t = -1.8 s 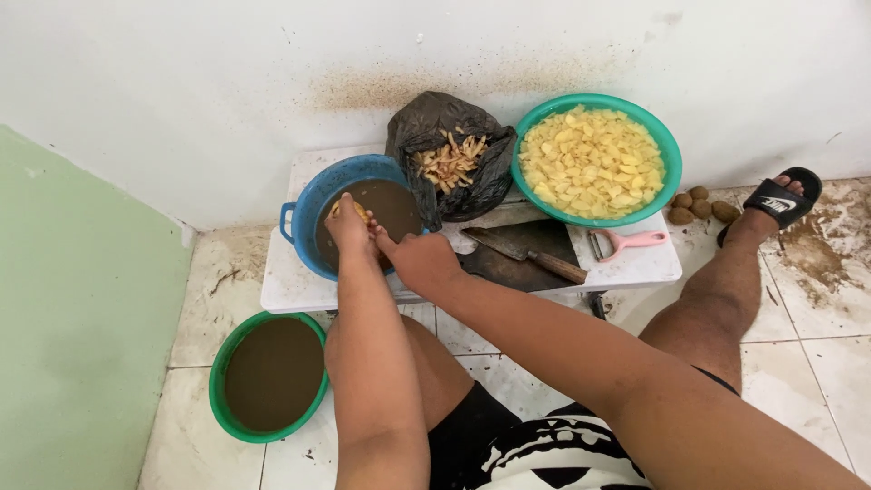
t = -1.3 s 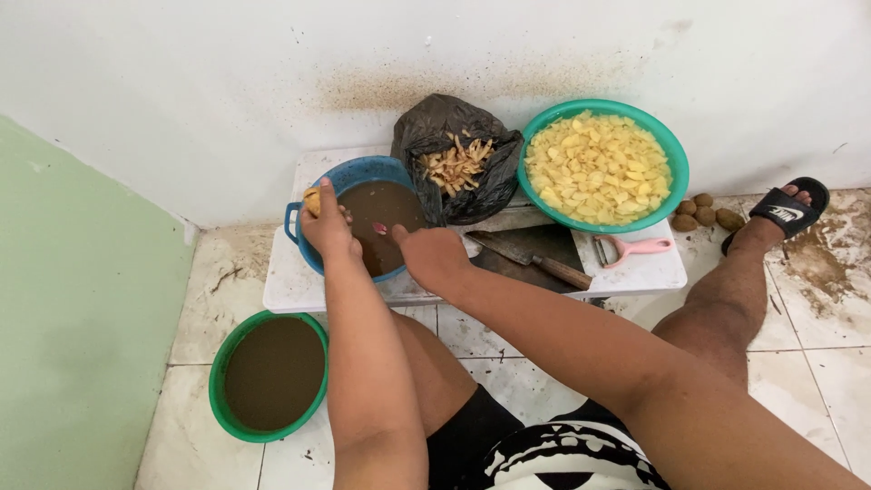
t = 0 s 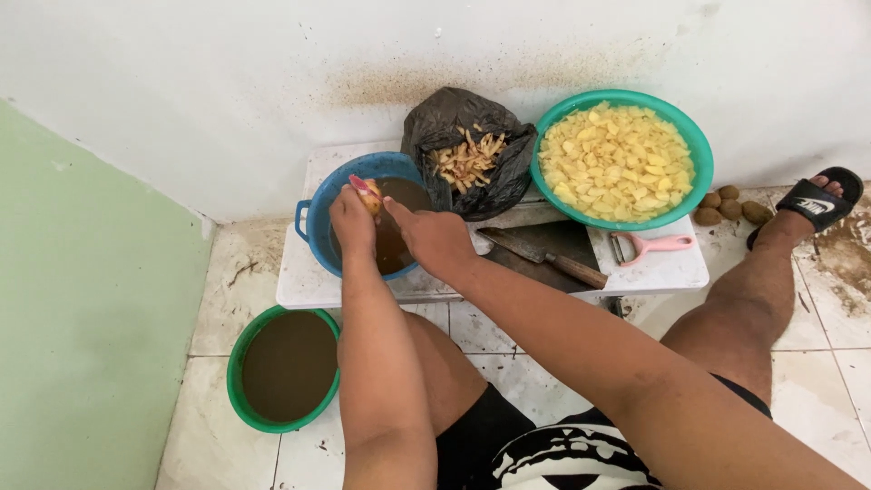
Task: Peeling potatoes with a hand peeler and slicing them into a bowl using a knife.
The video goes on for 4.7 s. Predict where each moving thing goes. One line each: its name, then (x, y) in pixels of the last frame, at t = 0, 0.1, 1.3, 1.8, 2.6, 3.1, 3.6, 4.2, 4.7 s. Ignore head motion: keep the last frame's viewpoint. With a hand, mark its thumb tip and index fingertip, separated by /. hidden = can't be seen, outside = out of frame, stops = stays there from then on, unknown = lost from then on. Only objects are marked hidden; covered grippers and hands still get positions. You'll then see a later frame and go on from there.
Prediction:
pink toothbrush: (380, 197) (382, 199) (393, 186) (459, 240) (489, 215) (469, 215) (452, 224) (460, 232) (465, 234)
left hand: (347, 185)/(375, 186) (346, 186)/(371, 192) (350, 177)/(379, 187) (367, 174)/(362, 179) (357, 180)/(353, 180) (367, 183)/(368, 183) (379, 180)/(364, 181) (389, 179)/(376, 178) (397, 179)/(384, 179)
right hand: (402, 225)/(387, 201) (405, 226)/(390, 204) (412, 214)/(404, 201) (484, 255)/(479, 249) (506, 241)/(494, 236) (472, 226)/(468, 216) (461, 235)/(456, 228) (474, 244)/(475, 235) (535, 261)/(538, 248)

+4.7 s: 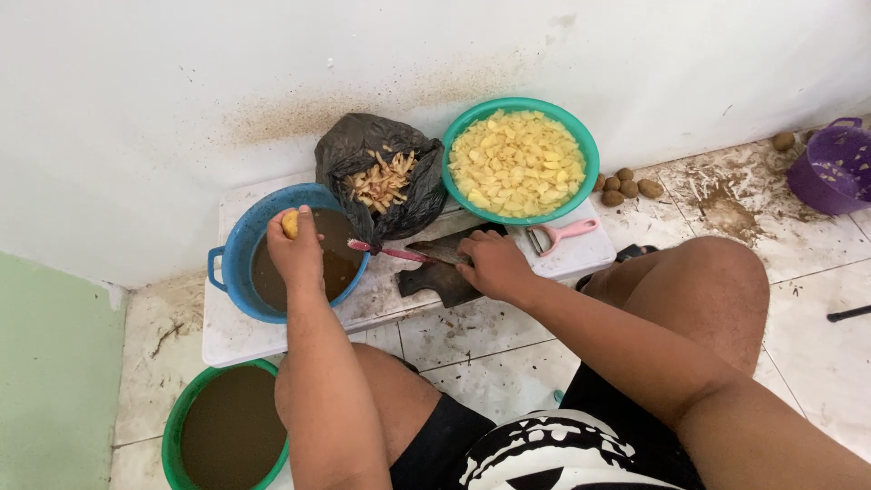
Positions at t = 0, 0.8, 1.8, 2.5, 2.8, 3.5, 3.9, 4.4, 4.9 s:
pink hand peeler: (555, 233) (555, 233) (557, 242) (611, 206) (612, 197) (621, 164) (514, 220) stops
right hand: (459, 266)/(461, 253) (487, 272)/(488, 252) (572, 246)/(562, 233) (608, 216)/(607, 220) (611, 209)/(607, 214) (610, 177)/(600, 180) (516, 227)/(520, 231) (510, 233)/(519, 238) (511, 233)/(521, 239)

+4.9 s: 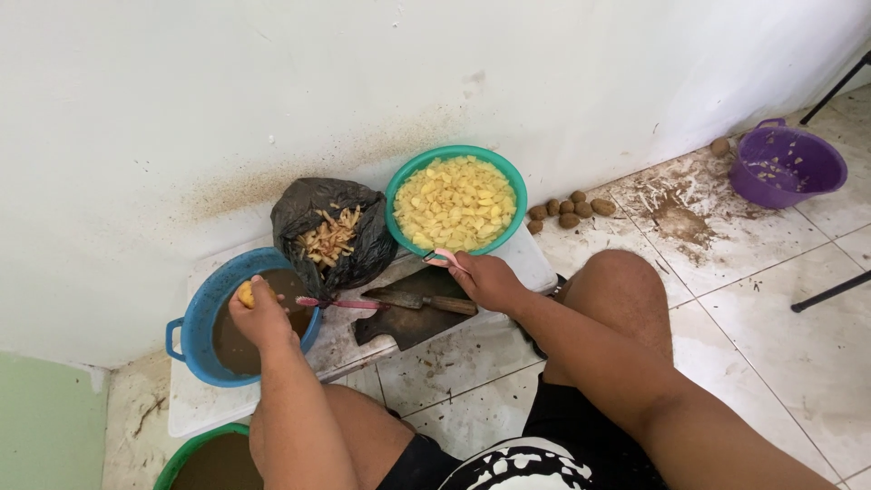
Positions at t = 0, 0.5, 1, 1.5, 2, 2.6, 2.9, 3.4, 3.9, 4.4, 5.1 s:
pink hand peeler: (450, 259) (450, 259) (517, 218) (498, 228) (505, 189) (508, 197) stops
right hand: (449, 269)/(461, 274) (450, 268)/(461, 273) (508, 223)/(515, 228) (488, 235)/(497, 247) (508, 205)/(517, 217) (513, 208)/(519, 219) (512, 209)/(519, 223) (508, 211)/(517, 226) stops

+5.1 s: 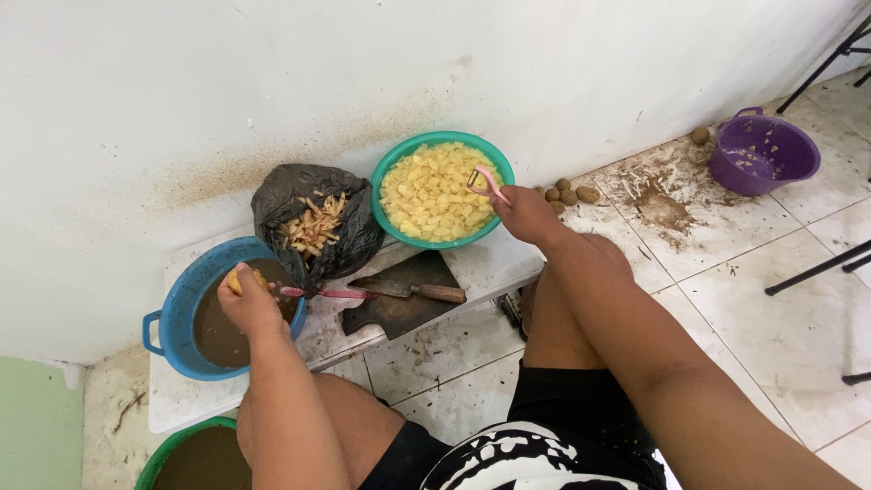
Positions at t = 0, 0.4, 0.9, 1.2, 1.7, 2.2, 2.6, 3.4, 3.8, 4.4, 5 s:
pink hand peeler: (490, 188) (489, 188) (489, 186) (522, 157) (530, 186) (528, 186) stops
right hand: (491, 199)/(503, 213) (492, 200)/(502, 214) (496, 194)/(501, 207) (519, 174)/(515, 186) (533, 197)/(536, 201) (529, 203)/(526, 204) (528, 203)/(525, 203) (526, 196)/(521, 197) stops

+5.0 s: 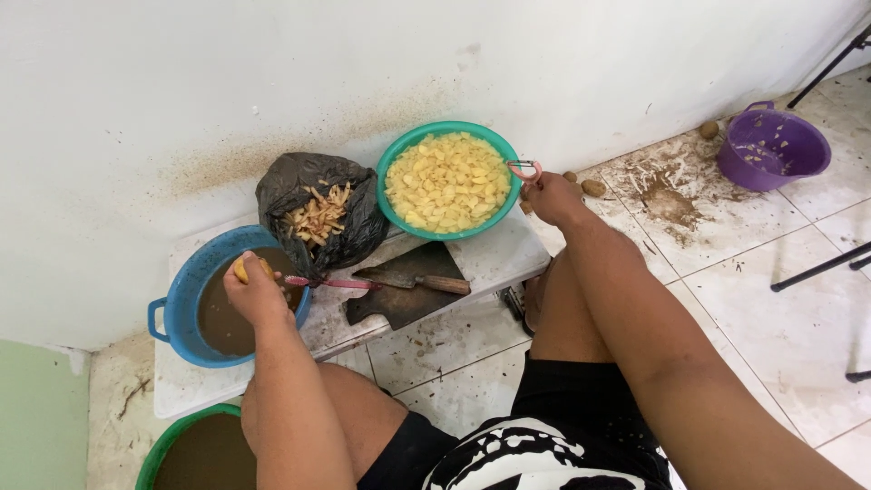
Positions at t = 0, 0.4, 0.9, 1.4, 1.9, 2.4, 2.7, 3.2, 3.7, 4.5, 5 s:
yellow potato: (248, 269) (246, 270) (248, 269) (248, 270) (249, 268) (274, 256) (241, 206) (285, 193) (283, 190) (292, 189) (283, 190)
pink hand peeler: (529, 176) (525, 185) (527, 184) (526, 184) (525, 186) (488, 163) (371, 166) (313, 163) (299, 159) (303, 173) (299, 181)
left hand: (251, 255)/(248, 260) (250, 254)/(247, 261) (253, 255)/(250, 261) (253, 253)/(250, 259) (252, 254)/(251, 260) (243, 244)/(264, 238) (234, 194)/(240, 196) (266, 177)/(282, 176) (255, 169)/(281, 174) (270, 171)/(291, 170) (257, 175)/(278, 174)
right hand: (527, 188)/(527, 189) (520, 198)/(522, 202) (526, 202)/(523, 205) (525, 202)/(524, 205) (518, 204)/(523, 212) (485, 174)/(492, 176) (392, 179)/(378, 162) (327, 163)/(312, 153) (315, 163)/(298, 149) (319, 182)/(305, 165) (317, 192)/(304, 175)

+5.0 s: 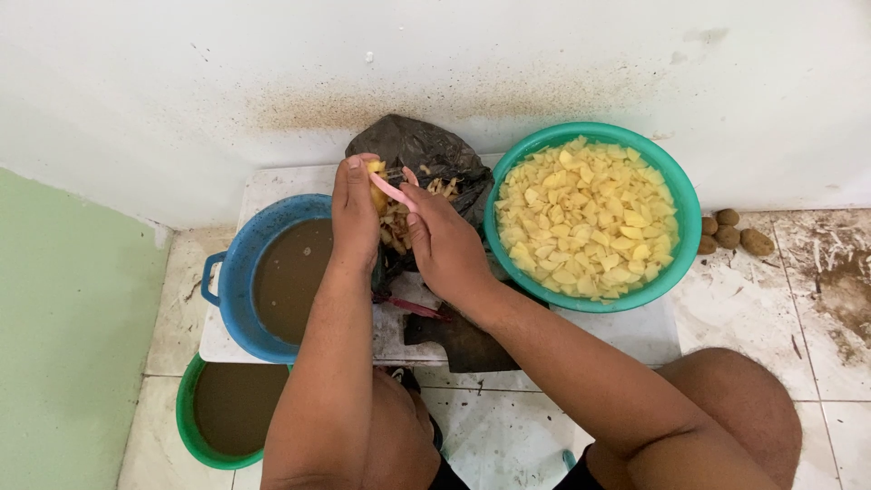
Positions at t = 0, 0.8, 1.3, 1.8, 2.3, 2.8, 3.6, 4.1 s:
yellow potato: (376, 185) (362, 175) (346, 174) (394, 171) (393, 183) (391, 184) (372, 173) (362, 174)
pink hand peeler: (397, 192) (391, 216) (410, 217) (426, 173) (420, 176) (412, 181) (397, 201) (390, 211)
left hand: (349, 165)/(375, 159) (334, 161)/(356, 154) (314, 158)/(330, 145) (370, 149)/(383, 144) (366, 149)/(398, 148) (366, 157)/(396, 153) (344, 160)/(373, 153) (329, 163)/(361, 154)
right hand: (414, 215)/(405, 183) (405, 234)/(395, 204) (426, 223)/(415, 208) (444, 192)/(427, 164) (439, 190)/(428, 157) (429, 204)/(419, 169) (411, 223)/(402, 191) (404, 233)/(394, 201)

